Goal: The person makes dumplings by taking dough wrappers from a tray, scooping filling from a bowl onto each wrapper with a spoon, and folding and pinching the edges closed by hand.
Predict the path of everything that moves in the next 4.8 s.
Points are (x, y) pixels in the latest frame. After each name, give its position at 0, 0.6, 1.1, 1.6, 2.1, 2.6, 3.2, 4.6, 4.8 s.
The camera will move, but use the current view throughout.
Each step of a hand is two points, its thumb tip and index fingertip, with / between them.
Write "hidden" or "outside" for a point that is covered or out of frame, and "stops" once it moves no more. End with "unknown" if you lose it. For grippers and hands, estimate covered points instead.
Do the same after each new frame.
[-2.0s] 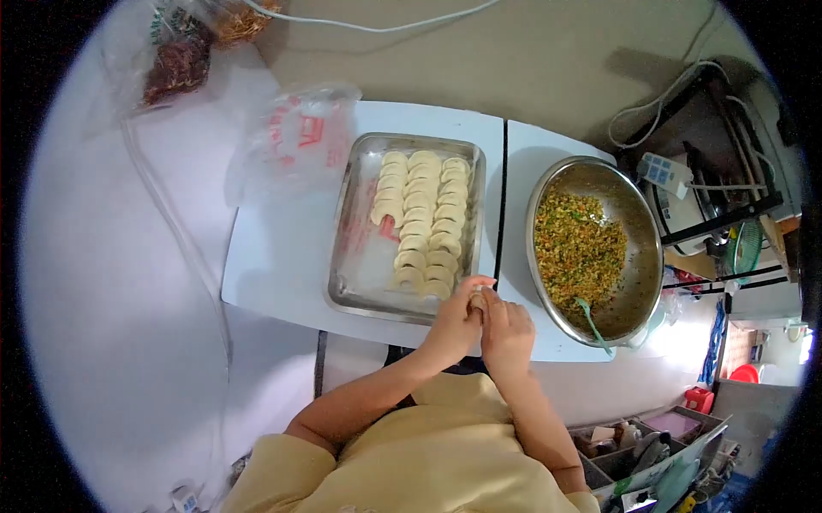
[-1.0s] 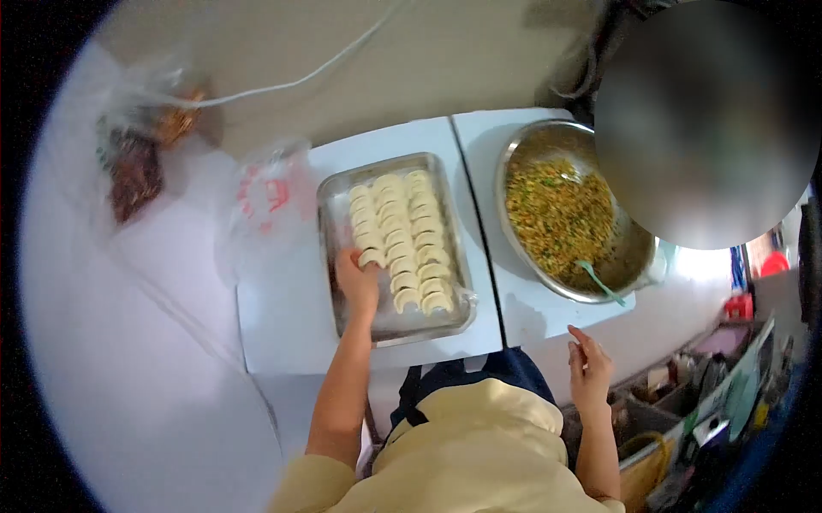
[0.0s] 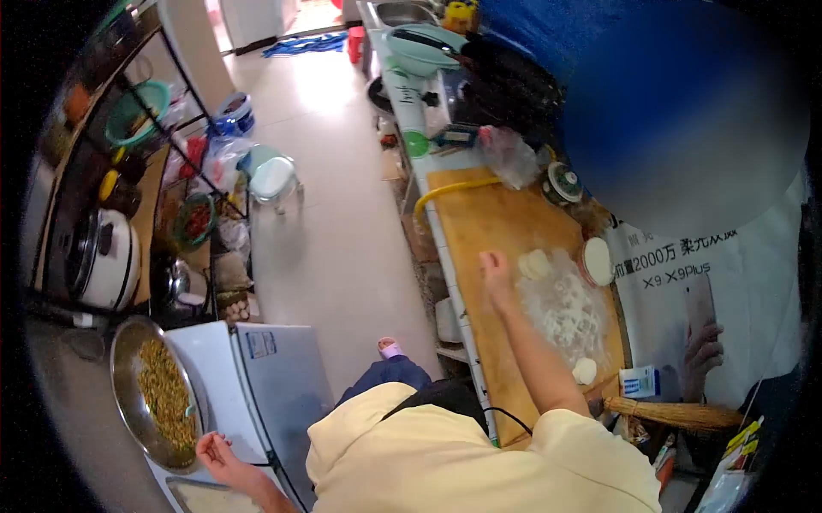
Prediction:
stack of round dough wrappers: (533, 264) (529, 268) (527, 279) (391, 289) (244, 483) outside outside outside outside
mint green plastic spoon: (190, 410) (190, 410) (190, 410) (190, 410) (190, 410) (190, 410) (190, 410) (175, 414) (183, 449)
left hand: (213, 440)/(211, 436) (300, 310)/(298, 302) (316, 306)/(312, 300) (367, 323)/(371, 298) (241, 498)/(232, 477) outside outside (202, 489)/(203, 479) (201, 491)/(203, 479)
right hand: (482, 254)/(481, 256) (532, 257)/(537, 252) (529, 272)/(534, 267) (409, 267)/(393, 267) (246, 491)/(227, 474) (238, 503)/(237, 501) (204, 431)/(210, 432) (179, 409)/(177, 415) (190, 437)/(180, 448)

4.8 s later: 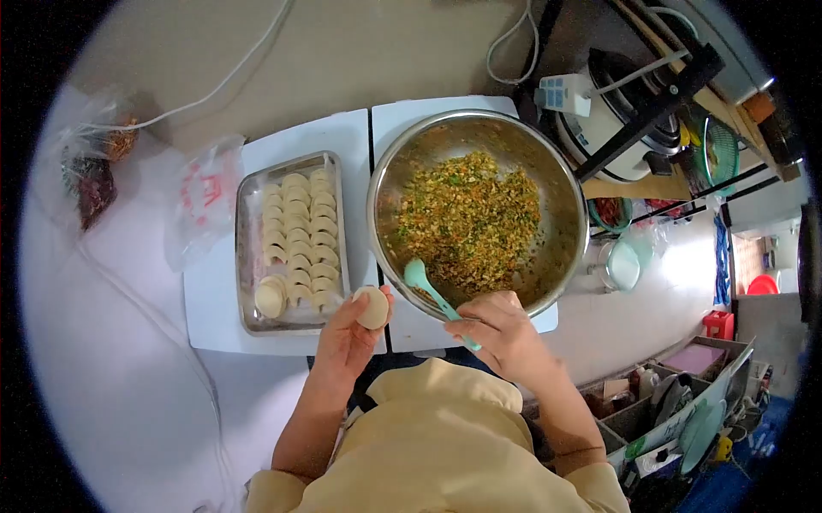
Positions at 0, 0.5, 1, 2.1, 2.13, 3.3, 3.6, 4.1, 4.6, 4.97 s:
round dough wrapper / dumpling: (371, 308) (395, 302) (404, 294) (450, 279) (452, 277) (468, 263) (464, 270) (464, 273) (466, 276) (479, 289)
mint green plastic spoon: (438, 300) (535, 281) (511, 300) (531, 289) (531, 289) (524, 297) (540, 293) (521, 302) (505, 306) (511, 286)
left hand: (359, 295)/(373, 289) (385, 291)/(398, 284) (391, 282)/(408, 271) (437, 270)/(458, 260) (439, 267)/(461, 258) (459, 250)/(479, 242) (454, 250)/(476, 246) (453, 254)/(473, 253) (455, 249)/(478, 250) (471, 272)/(493, 262)
right hand: (474, 345)/(457, 328) (553, 297)/(549, 284) (526, 316)/(522, 302) (573, 307)/(553, 295) (572, 311)/(553, 297) (541, 323)/(540, 304) (576, 333)/(567, 314) (555, 338)/(548, 323) (500, 329)/(506, 309) (508, 312)/(514, 292)

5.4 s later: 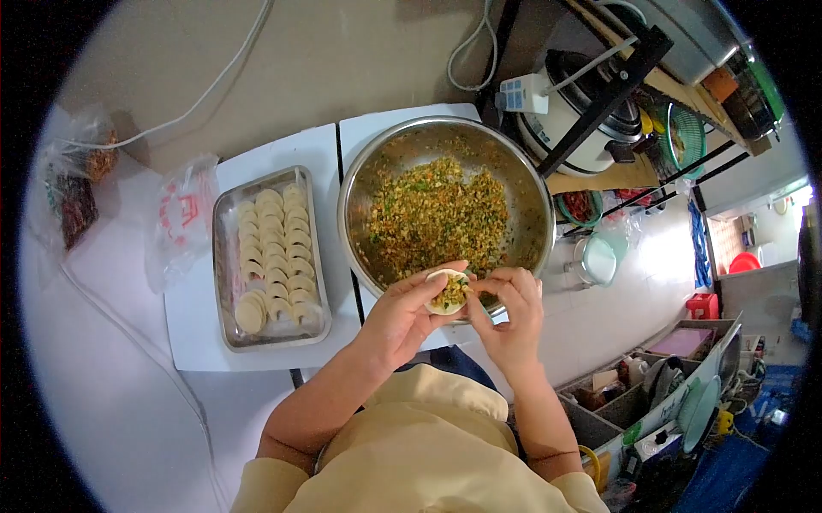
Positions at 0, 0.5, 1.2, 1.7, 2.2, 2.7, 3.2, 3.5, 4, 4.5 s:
round dough wrapper / dumpling: (448, 291) (449, 295) (455, 295) (455, 298) (464, 296) (462, 295) (464, 298) (460, 300) (456, 296) (442, 288)
right hand: (473, 300)/(480, 284) (470, 310)/(475, 295) (468, 313)/(469, 292) (469, 303)/(472, 288) (473, 311)/(483, 293) (475, 309)/(478, 289) (474, 299)/(488, 287) (470, 303)/(475, 285) (471, 290)/(469, 277) (464, 290)/(463, 271)

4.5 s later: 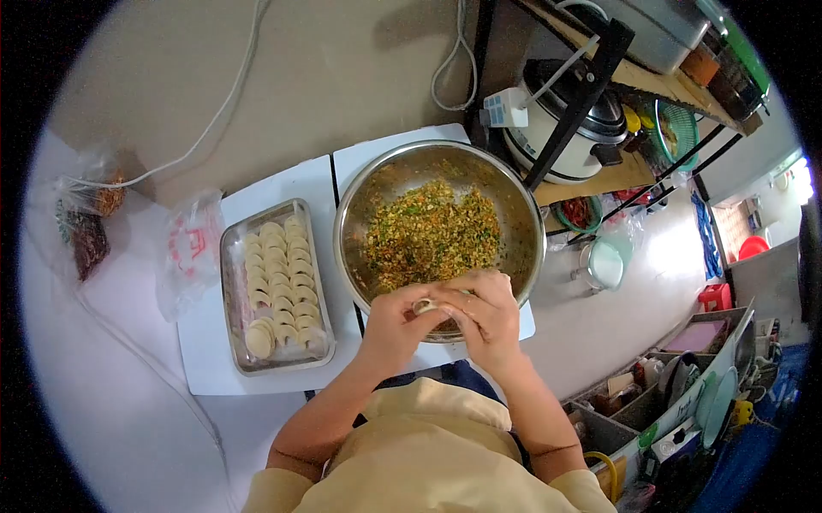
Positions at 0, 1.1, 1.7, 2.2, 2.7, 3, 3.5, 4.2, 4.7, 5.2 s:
round dough wrapper / dumpling: (428, 308) (448, 306) (447, 304) (446, 301) (438, 295) (443, 281) (437, 286) (440, 293) (444, 299) (444, 303)
left hand: (440, 318)/(443, 290) (455, 318)/(454, 294) (457, 318)/(445, 290) (455, 313)/(452, 287) (454, 309)/(451, 282) (453, 292)/(454, 271) (451, 301)/(455, 276) (448, 308)/(453, 286) (453, 315)/(458, 297) (456, 321)/(460, 301)
right hand: (447, 309)/(444, 291) (473, 301)/(470, 292) (472, 301)/(469, 291) (464, 295)/(465, 291) (458, 288)/(455, 276) (465, 278)/(460, 268) (450, 299)/(452, 283) (444, 306)/(444, 290) (447, 294)/(445, 280) (451, 300)/(443, 286)

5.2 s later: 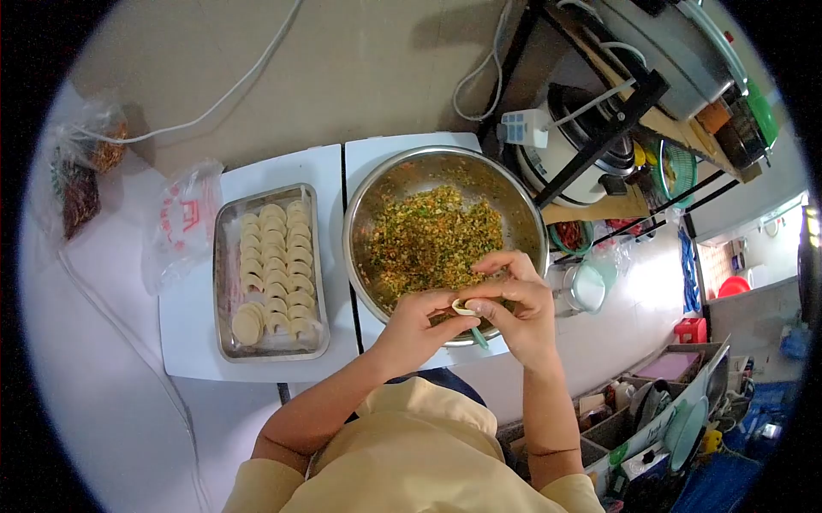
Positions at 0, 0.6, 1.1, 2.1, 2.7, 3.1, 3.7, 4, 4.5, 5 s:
round dough wrapper / dumpling: (464, 308) (460, 308) (460, 309) (459, 305) (458, 320) (457, 323) (453, 309) (450, 307) (420, 300) (374, 329)
right hand: (473, 305)/(468, 291) (474, 319)/(468, 303) (472, 314)/(477, 292) (470, 300)/(466, 290) (463, 301)/(460, 300) (460, 301)/(458, 300) (465, 297)/(452, 293) (470, 291)/(447, 289) (442, 308)/(446, 326) (388, 328)/(385, 325)

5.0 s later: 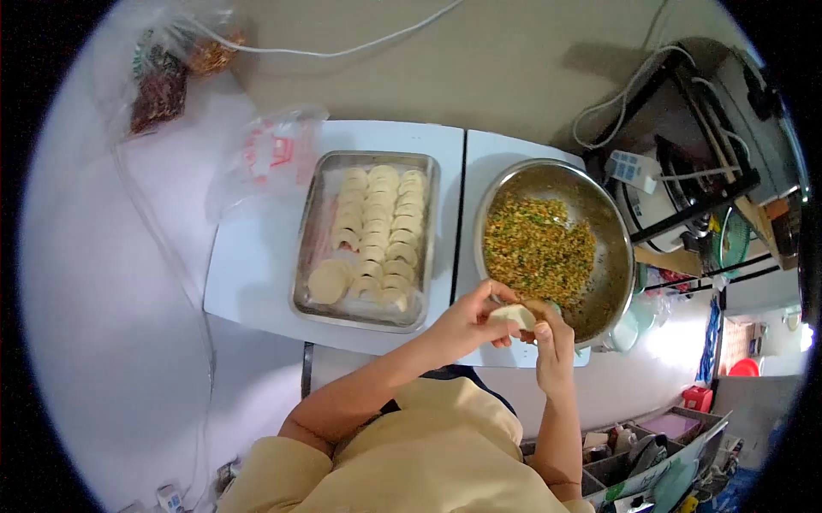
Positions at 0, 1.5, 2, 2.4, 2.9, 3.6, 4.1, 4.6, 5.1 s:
round dough wrapper / dumpling: (511, 317) (347, 237) (345, 250) stops
round dough wrapper: hidden hidden (332, 282) (331, 281) (307, 263) (490, 301) (494, 303) (509, 297) (551, 283)
mint green plastic spoon: (556, 309) (556, 309) (556, 309) (556, 309) (556, 309) (602, 308) (580, 324) (600, 321) (587, 310)
left hand: (514, 324)/(514, 304) (338, 254)/(340, 241) (326, 263)/(324, 257) (324, 281)/(324, 265) (286, 259)/(293, 255) (469, 282)/(485, 272) (479, 288)/(491, 279) (503, 285)/(513, 272) (542, 264)/(560, 261)
right hand: (532, 319)/(523, 315) (488, 346)/(491, 327) (483, 342)/(482, 327) (480, 344)/(479, 332) (597, 353)/(607, 326) (606, 324)/(602, 316) (579, 327)/(571, 326) (618, 328)/(601, 325) (564, 365)/(576, 342)

